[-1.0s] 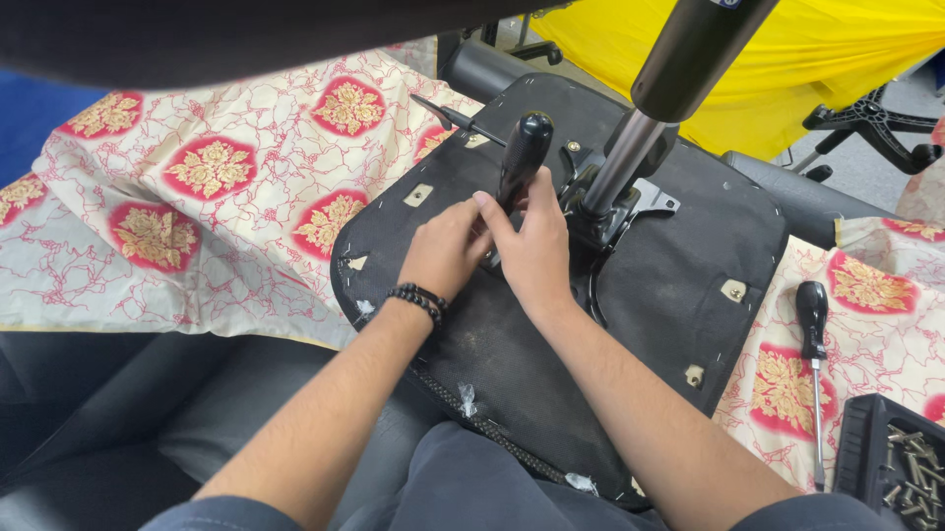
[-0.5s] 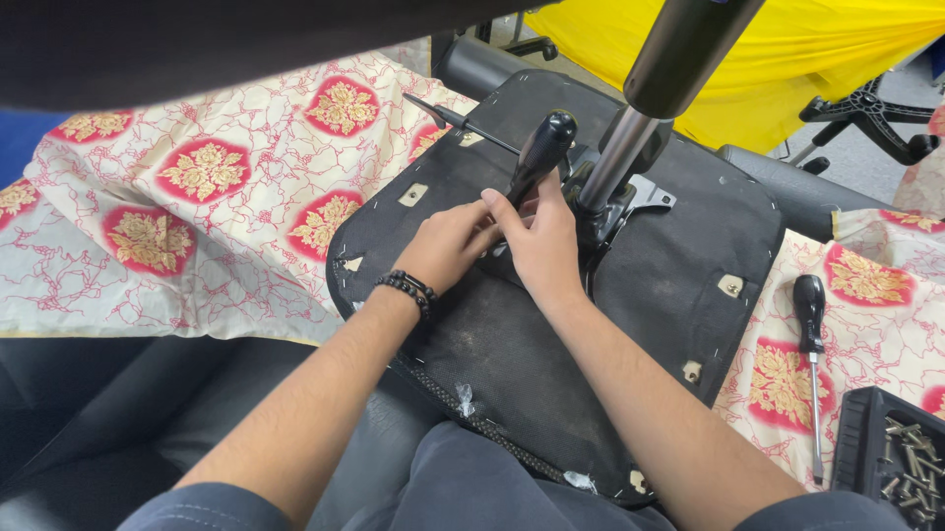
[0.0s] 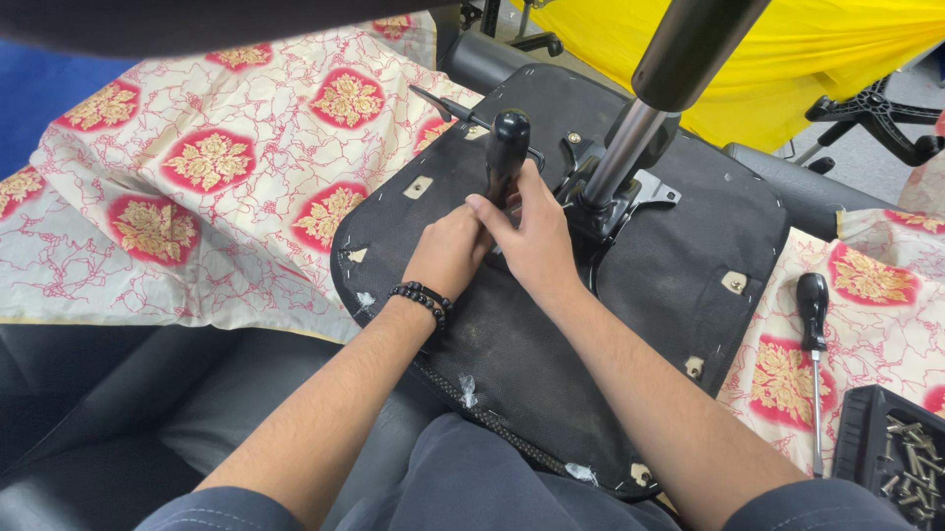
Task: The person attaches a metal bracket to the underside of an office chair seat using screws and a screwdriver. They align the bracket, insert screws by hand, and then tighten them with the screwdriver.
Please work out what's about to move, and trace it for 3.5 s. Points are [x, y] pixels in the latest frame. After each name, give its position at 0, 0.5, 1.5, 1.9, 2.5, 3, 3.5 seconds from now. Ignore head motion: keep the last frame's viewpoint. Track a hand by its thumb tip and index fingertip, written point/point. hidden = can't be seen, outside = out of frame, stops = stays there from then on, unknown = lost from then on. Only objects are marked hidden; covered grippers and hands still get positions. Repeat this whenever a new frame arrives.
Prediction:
black-handled screwdriver: [502, 171] [514, 153] [488, 159] [499, 160] [521, 162] [517, 160] [534, 168]
left hand: [487, 228]/[484, 218] [499, 221]/[493, 214] [494, 221]/[490, 211] [493, 223]/[492, 207] [499, 229]/[501, 219] stops
right hand: [476, 202]/[500, 171] [493, 191]/[507, 154] [483, 200]/[501, 177] [478, 194]/[494, 160] [491, 194]/[515, 161] [490, 198]/[500, 169] [493, 184]/[529, 162]

